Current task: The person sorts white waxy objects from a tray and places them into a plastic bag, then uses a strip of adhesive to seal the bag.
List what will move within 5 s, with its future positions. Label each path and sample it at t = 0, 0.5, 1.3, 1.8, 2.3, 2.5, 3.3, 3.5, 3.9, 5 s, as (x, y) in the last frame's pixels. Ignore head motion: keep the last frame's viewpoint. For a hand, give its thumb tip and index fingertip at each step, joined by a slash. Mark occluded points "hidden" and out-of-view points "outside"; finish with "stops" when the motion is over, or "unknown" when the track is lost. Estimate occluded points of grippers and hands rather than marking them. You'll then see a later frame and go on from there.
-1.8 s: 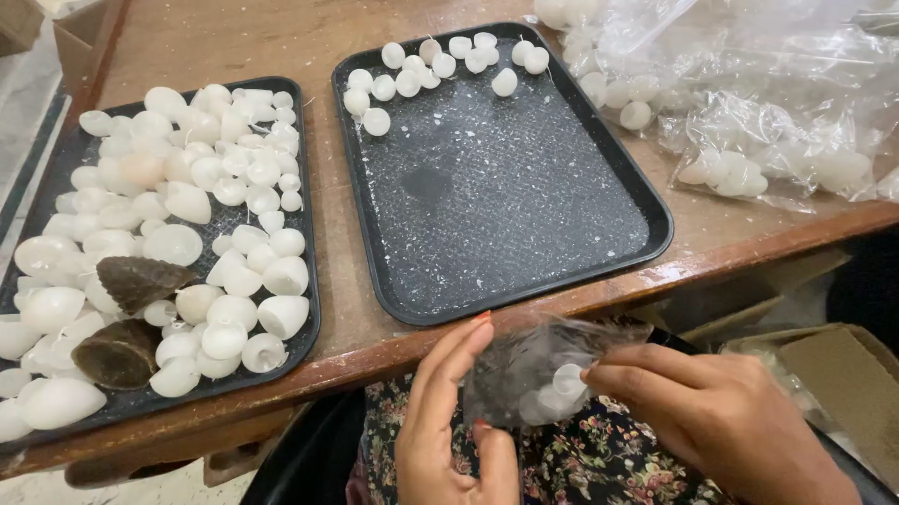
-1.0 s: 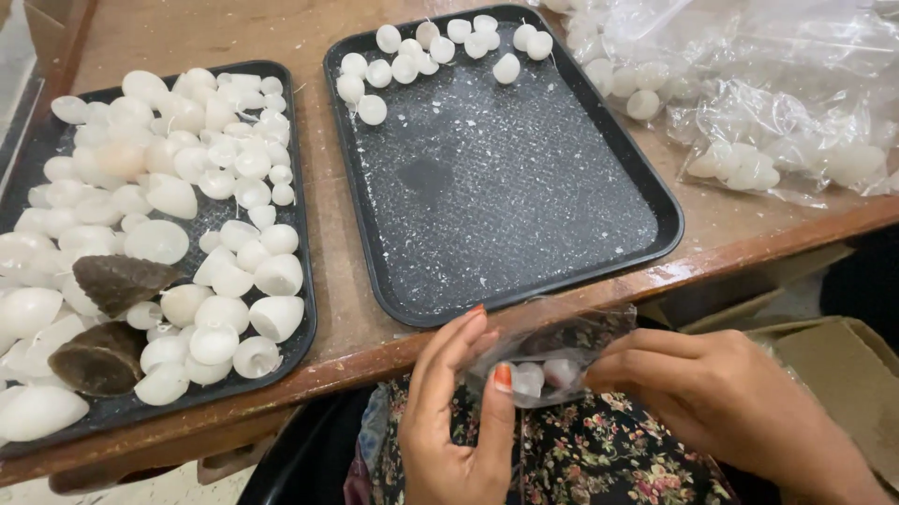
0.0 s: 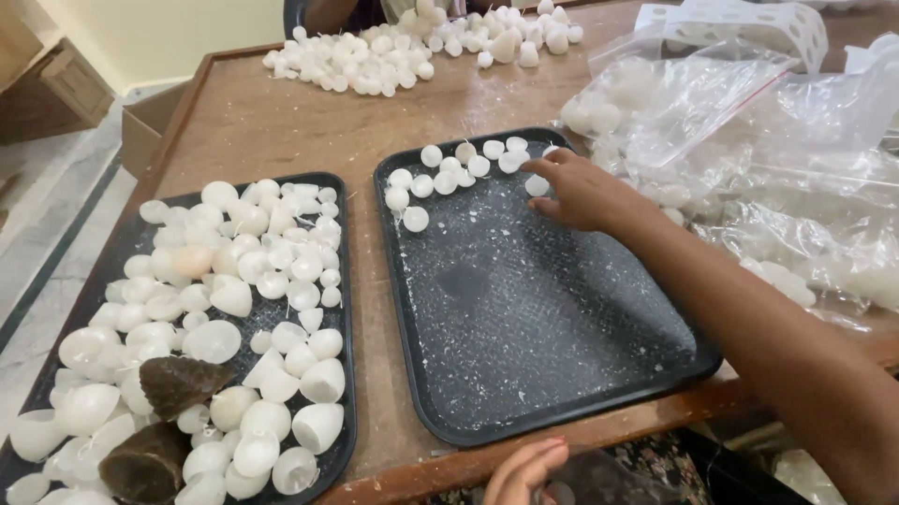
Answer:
clear plastic bag of wax pieces: (604, 480) outside outside outside outside outside outside outside (590, 442) (585, 435)
single white wax piece: (537, 184) outside outside outside outside hidden hidden hidden hidden hidden
left hand: (539, 479)/(551, 452) outside/(571, 466) outside/(572, 502) outside outside outside outside outside/(573, 488) (508, 410)/(521, 407) (521, 436)/(532, 418)
right hand: (534, 202)/(526, 167) outside outside/(636, 447) outside outside outside outside/(719, 487) (766, 487)/(794, 459) (675, 378)/(662, 386) (673, 388)/(646, 373)

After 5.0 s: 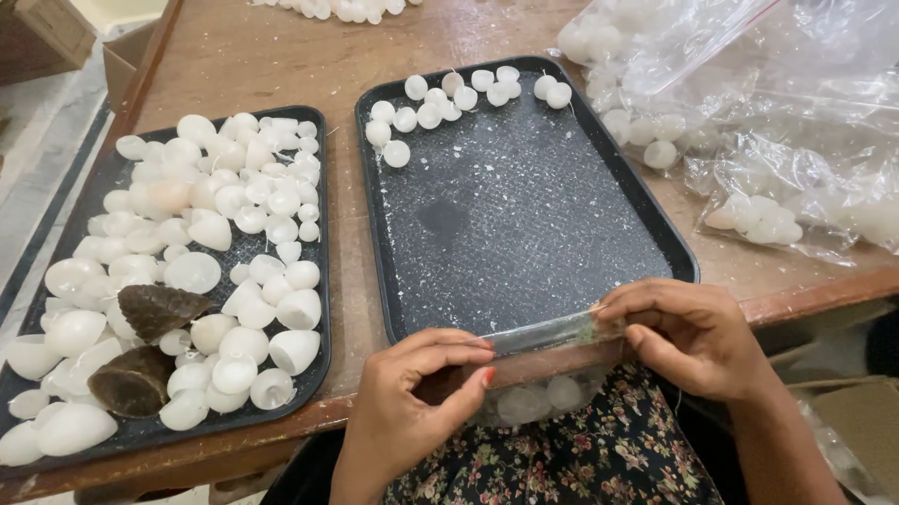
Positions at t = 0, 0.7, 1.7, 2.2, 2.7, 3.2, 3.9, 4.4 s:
clear plastic bag of wax pieces: (545, 373) (544, 374) (588, 413) (577, 450) (578, 453) (582, 446) (572, 457) (624, 445)
left hand: (480, 372)/(491, 355) (471, 366)/(451, 321) (541, 443)/(537, 425) (543, 484)/(547, 460) (548, 481)/(553, 457) (536, 481)/(542, 461) (521, 478)/(529, 454) (610, 475)/(610, 433)
right hand: (637, 332)/(610, 317) (636, 347)/(659, 278) (671, 405)/(692, 300) (611, 446)/(622, 331) (622, 432)/(657, 344) (654, 407)/(681, 326) (634, 439)/(637, 366) (649, 479)/(649, 415)

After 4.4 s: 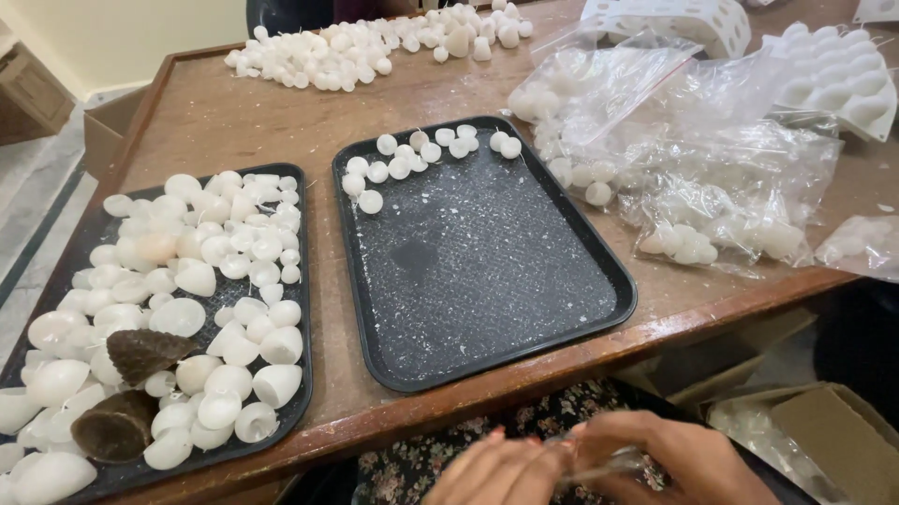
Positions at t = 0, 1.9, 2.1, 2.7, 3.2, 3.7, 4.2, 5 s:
clear plastic bag of wax pieces: (583, 463) outside outside (837, 167) hidden hidden hidden hidden
clear bag with white and pinkish wax pieces: (860, 245) (860, 245) (860, 245) outside (866, 209) (817, 179) (761, 198) (761, 198)
handful of white wax pieces: (433, 146) (433, 146) (433, 146) (433, 146) (433, 146) (433, 146) (433, 146) (407, 151)
left hand: (563, 485)/(562, 446) (438, 361)/(438, 345) (409, 370)/(408, 358) (408, 379)/(407, 368) (411, 378)/(405, 366) (419, 372)/(412, 356) (427, 341)/(416, 310) (443, 342)/(423, 316)
right hand: (599, 487)/(593, 425) outside outside outside outside (778, 185)/(794, 161) (552, 195)/(551, 192) (361, 132)/(388, 126)

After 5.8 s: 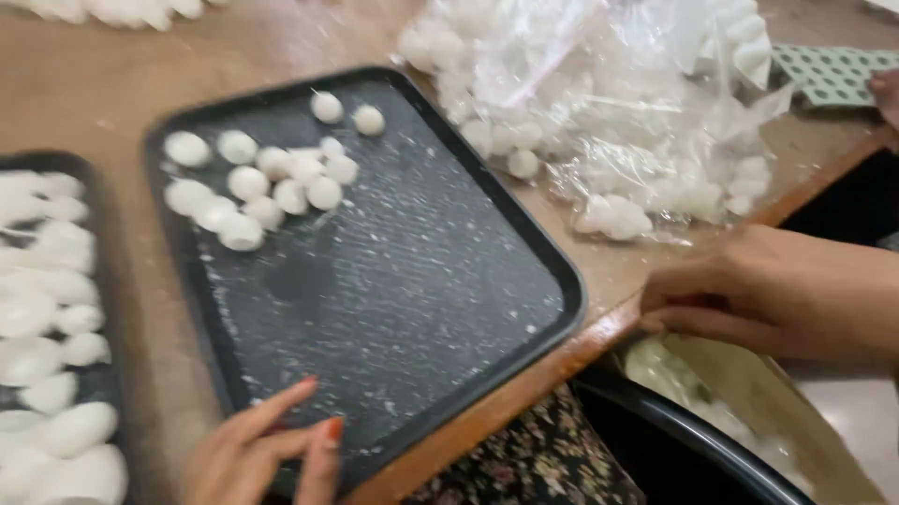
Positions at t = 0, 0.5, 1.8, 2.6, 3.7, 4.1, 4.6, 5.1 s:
empty clear plastic bag: hidden hidden hidden hidden (505, 455) outside outside outside
left hand: (334, 430)/(324, 436) (360, 410)/(332, 402) unknown
right hand: (655, 331)/(646, 324) (638, 348)/(636, 338) (651, 418)/(635, 404) (632, 310)/(608, 295) (647, 405)/(615, 372) (612, 471)/(583, 454) outside/(563, 496) (593, 475)/(573, 473)

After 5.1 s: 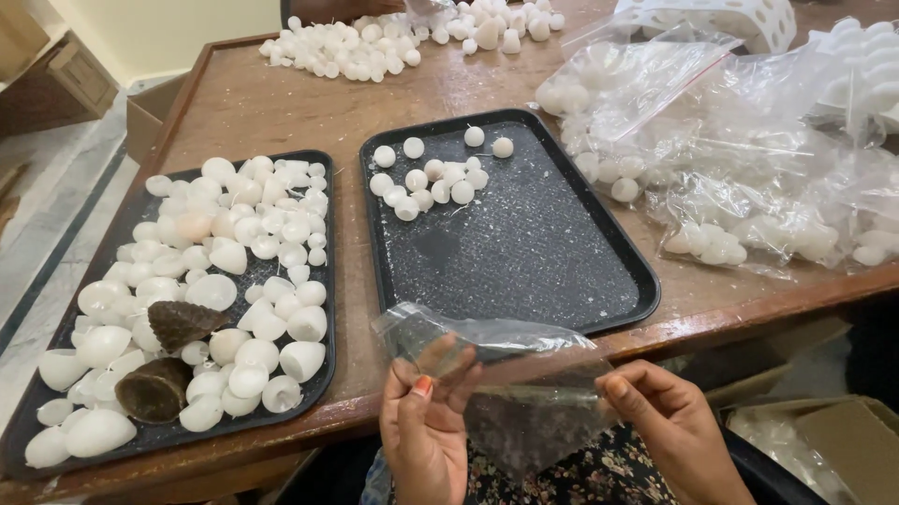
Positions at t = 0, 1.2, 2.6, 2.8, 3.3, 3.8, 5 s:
empty clear plastic bag: (506, 382) (560, 403) (566, 428) (566, 443) (573, 425) (586, 429) (534, 417)
left hand: (420, 379)/(420, 383) (514, 412)/(512, 391) (502, 391)/(515, 402) (508, 398)/(518, 406) (538, 409)/(534, 391) (561, 421)/(556, 397) (506, 441)/(525, 423)
right hand: (618, 387)/(604, 388) (614, 393)/(599, 379) (626, 405)/(658, 383) (591, 432)/(617, 427) (559, 429)/(564, 389) (566, 424)/(575, 392) (580, 396)/(577, 359)

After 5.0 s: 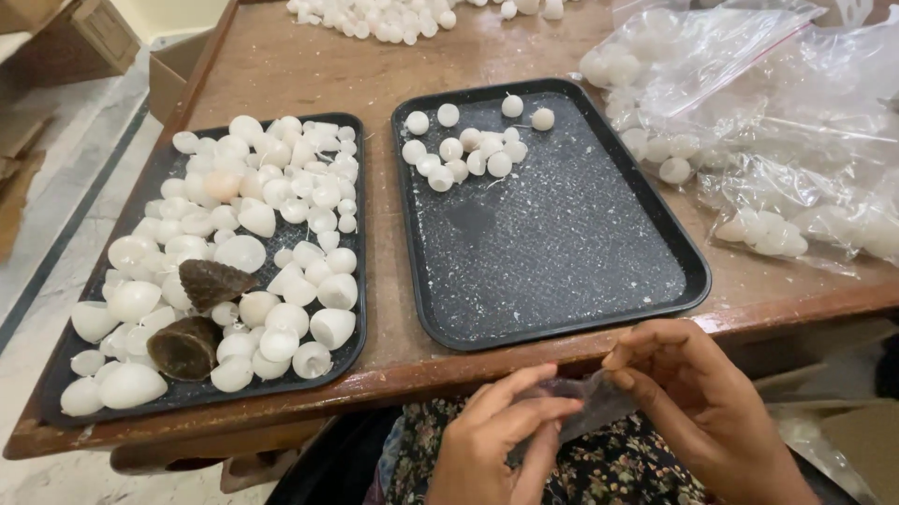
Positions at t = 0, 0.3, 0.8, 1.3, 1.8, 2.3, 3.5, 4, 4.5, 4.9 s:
empty clear plastic bag: (579, 403) (583, 397) (592, 410) (524, 448) (576, 402) (562, 328) (548, 349) (555, 362) (561, 368) (564, 367)
handful of white wax pieces: (486, 153) (486, 153) (486, 153) (486, 153) (486, 153) (486, 153) (489, 174) (528, 164) (528, 236) (573, 222)
left hand: (550, 426)/(571, 408) (544, 422)/(562, 387) (549, 445)/(565, 413) (630, 498)/(637, 484) (520, 428)/(556, 383) (504, 327)/(551, 302) (484, 346)/(543, 316) (495, 348)/(546, 318) (509, 352)/(559, 320) (508, 352)/(561, 318)
right hand: (628, 384)/(626, 346) (602, 438)/(612, 402) outside/(573, 485) outside/(530, 444) (584, 490)/(556, 461) (510, 167)/(506, 138) (477, 181)/(474, 152) (515, 139)/(516, 142) (518, 248)/(510, 214) (582, 245)/(573, 225)

